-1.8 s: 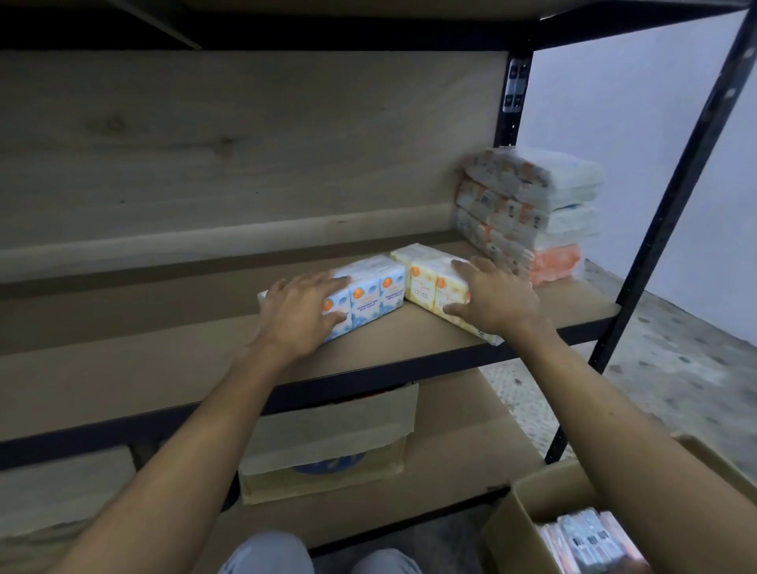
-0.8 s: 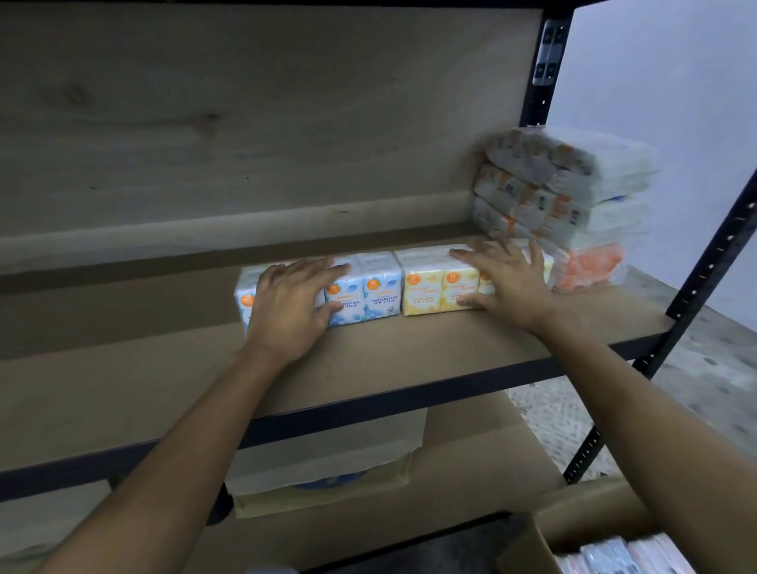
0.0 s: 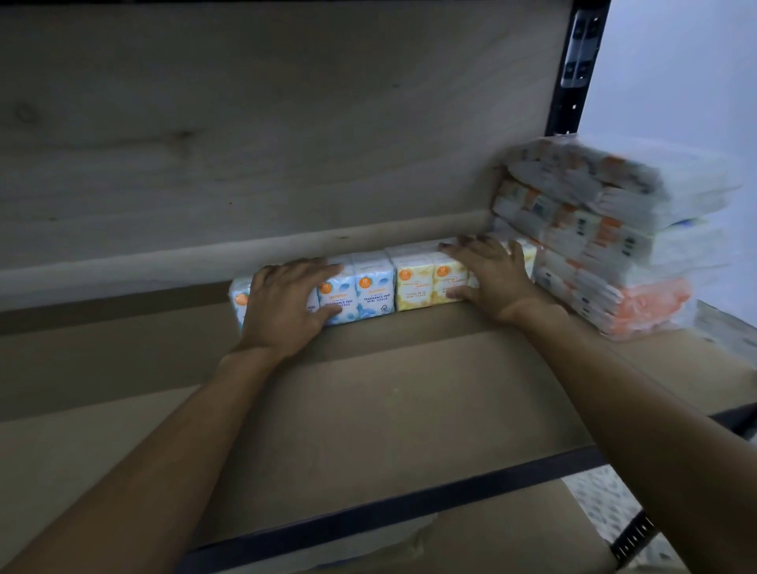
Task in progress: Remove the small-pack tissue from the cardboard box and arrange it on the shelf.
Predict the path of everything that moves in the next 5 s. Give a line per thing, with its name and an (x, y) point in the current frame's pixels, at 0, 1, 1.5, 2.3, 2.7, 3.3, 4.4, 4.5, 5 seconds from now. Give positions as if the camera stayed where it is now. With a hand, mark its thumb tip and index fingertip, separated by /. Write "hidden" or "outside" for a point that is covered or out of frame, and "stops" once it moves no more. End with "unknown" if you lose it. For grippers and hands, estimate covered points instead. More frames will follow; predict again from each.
blue tissue multipack: (313, 291) (320, 264) (319, 262) (326, 256) stops
yellow tissue multipack: (461, 271) (447, 246) stops
left hand: (337, 307)/(336, 264) (340, 270)/(337, 234) (342, 270)/(336, 230) (349, 271)/(342, 230) (384, 317)/(367, 275) (643, 555)/(620, 463) outside outside outside
right hand: (448, 286)/(444, 239) (434, 258)/(432, 217) (434, 258)/(432, 217) (434, 264)/(437, 224) (451, 317)/(460, 281) (723, 573)/(686, 495) outside outside outside

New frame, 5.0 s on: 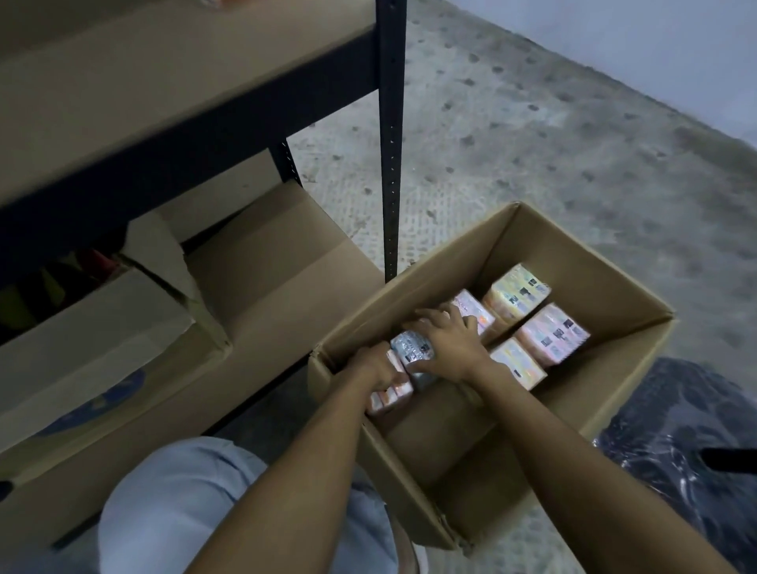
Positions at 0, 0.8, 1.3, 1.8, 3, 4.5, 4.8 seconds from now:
pink tissue multipack: (389, 386) (383, 383) (383, 378) (350, 412) hidden outside outside
blue tissue multipack: (413, 350) (417, 353) (431, 341) (462, 316) outside outside outside
left hand: (406, 377)/(394, 363) (399, 382)/(393, 353) (402, 377)/(401, 342) (373, 386)/(382, 334) unknown
right hand: (407, 365)/(404, 319) (414, 370)/(410, 325) (428, 364)/(425, 307) (468, 358)/(474, 261) unknown

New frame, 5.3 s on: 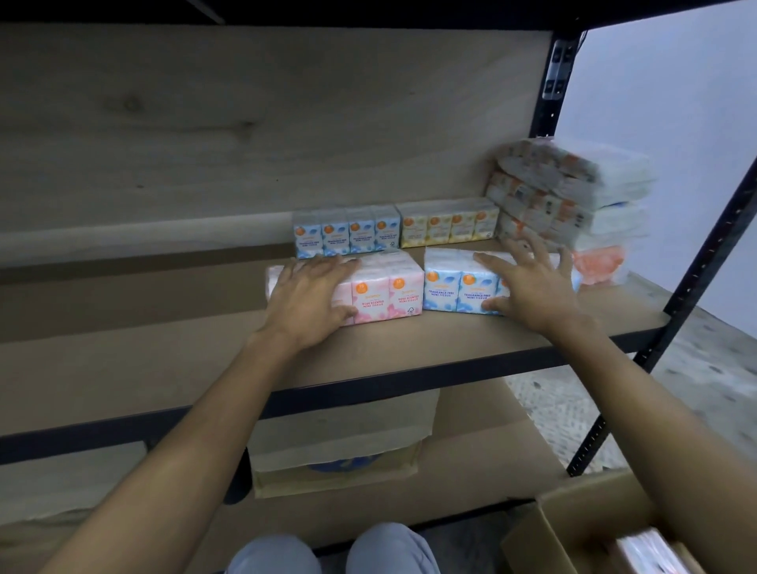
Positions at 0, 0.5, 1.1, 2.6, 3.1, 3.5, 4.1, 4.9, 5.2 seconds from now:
pink tissue multipack: (347, 290) (346, 288) (347, 270) (341, 258) (342, 258) (344, 256) (345, 243) stops
blue tissue multipack: (497, 281) (493, 276) (473, 257) (463, 246) (464, 245) (462, 244) (454, 235) stops
left hand: (359, 308)/(355, 253) (358, 296)/(359, 250) (365, 270)/(364, 231) (364, 258)/(361, 221) (362, 259)/(362, 221) (366, 256)/(362, 218) (421, 286)/(412, 257) (723, 492)/(700, 446) (739, 540)/(712, 497)
right hand: (480, 299)/(481, 244) (468, 291)/(473, 244) (457, 267)/(458, 227) (446, 253)/(447, 215) (447, 254)/(448, 214) (451, 251)/(457, 209) (469, 294)/(471, 267) outside outside

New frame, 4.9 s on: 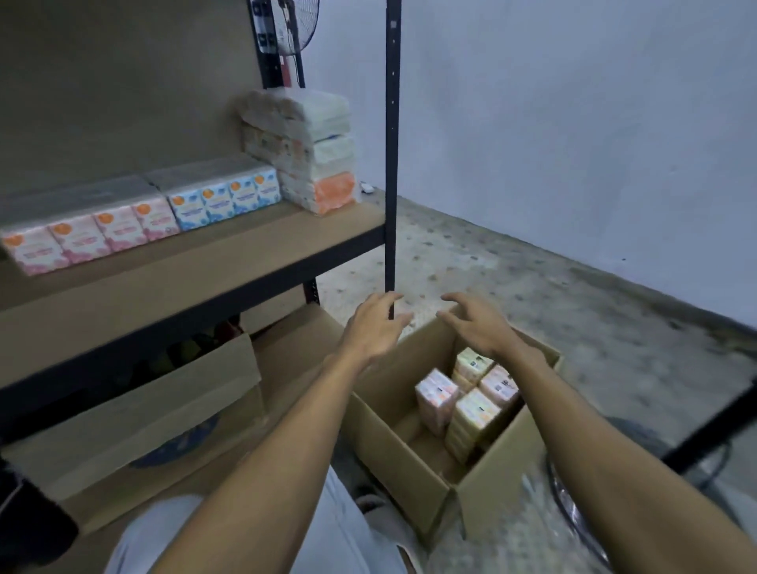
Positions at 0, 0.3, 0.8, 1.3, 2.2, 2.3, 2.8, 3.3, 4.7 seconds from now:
pink tissue multipack: (436, 399) (436, 399) (441, 395) (440, 406) (426, 417) (425, 415) (418, 374) (389, 308) (112, 278)
yellow tissue multipack: (471, 367) (471, 367) (470, 355) (465, 361) (462, 371) (462, 367) (471, 339) (483, 290) (237, 227)
left hand: (410, 309)/(403, 289) (440, 338)/(430, 322) (447, 364)/(435, 353) (455, 369)/(434, 371) (440, 392)/(428, 381) (438, 389)/(427, 378) (429, 358)/(422, 340) (385, 304)/(376, 283) (35, 313)/(43, 259)
right hand: (438, 311)/(441, 297) (455, 343)/(460, 330) (461, 353)/(465, 345) (454, 360)/(460, 340) (458, 370)/(459, 356) (458, 368)/(461, 352) (470, 338)/(475, 318) (491, 287)/(508, 260) (266, 241)/(277, 205)

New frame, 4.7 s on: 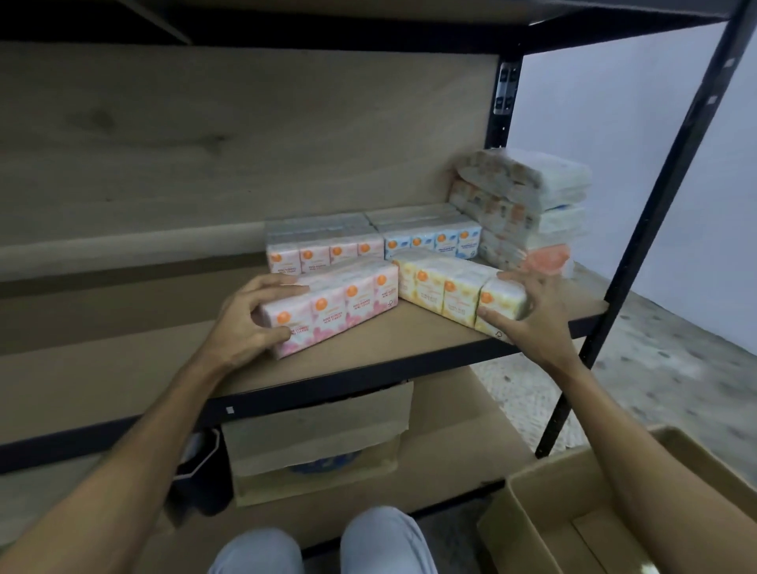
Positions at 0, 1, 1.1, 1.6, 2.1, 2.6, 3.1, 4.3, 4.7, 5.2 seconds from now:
pink tissue multipack: (332, 307) (323, 304) (320, 300) (320, 296) (329, 286) (328, 280) (330, 277) stops
yellow tissue multipack: (459, 292) (461, 288) (468, 287) (467, 283) (458, 273) (449, 264) (448, 261) stops
left hand: (291, 334)/(307, 290) (330, 302)/(336, 262) (326, 300)/(334, 258) (338, 302)/(338, 262) (345, 291)/(349, 254) (346, 284)/(348, 249) (348, 282)/(350, 247) (351, 281)/(349, 242) (400, 304)/(394, 272) (581, 411)/(575, 371)
right hand: (481, 311)/(499, 276) (452, 299)/(450, 253) (459, 297)/(451, 251) (446, 297)/(450, 251) (446, 286)/(441, 244) (440, 277)/(435, 238) (438, 274)/(434, 235) (441, 272)/(441, 235) (459, 306)/(461, 277) (588, 411)/(589, 380)

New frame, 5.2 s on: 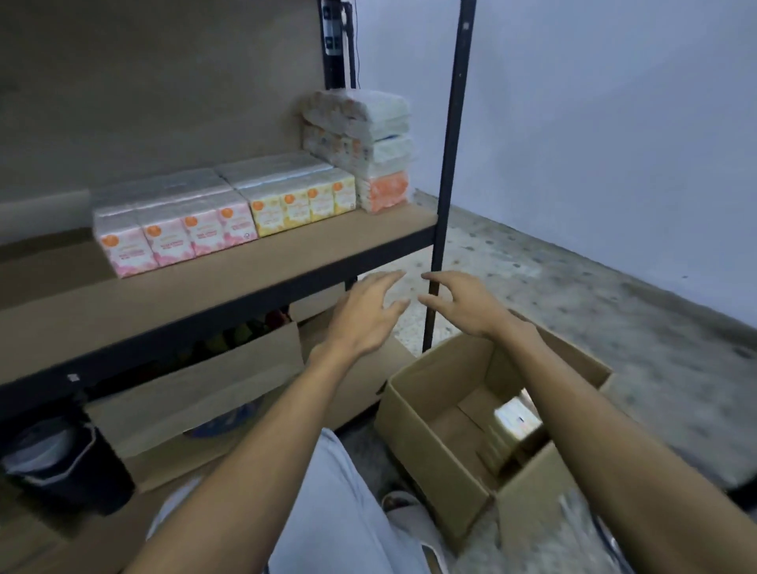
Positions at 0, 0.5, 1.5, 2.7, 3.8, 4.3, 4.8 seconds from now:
yellow tissue multipack: (512, 428) (512, 428) (522, 421) (480, 383) (285, 230) (170, 245) (180, 264)
pink tissue multipack: hidden hidden (536, 394) (527, 376) (421, 211) (326, 224) (320, 231)
left hand: (408, 293)/(404, 266) (494, 368)/(483, 348) (536, 406)/(513, 397) (491, 383)/(483, 364) (251, 251)/(254, 199) (120, 275)/(133, 221) (133, 310)/(141, 265)
right hand: (418, 295)/(422, 275) (506, 370)/(509, 358) (520, 398)/(524, 381) (519, 365)/(526, 358) (447, 182)/(452, 179) (358, 204)/(359, 197) (361, 222)/(359, 213)

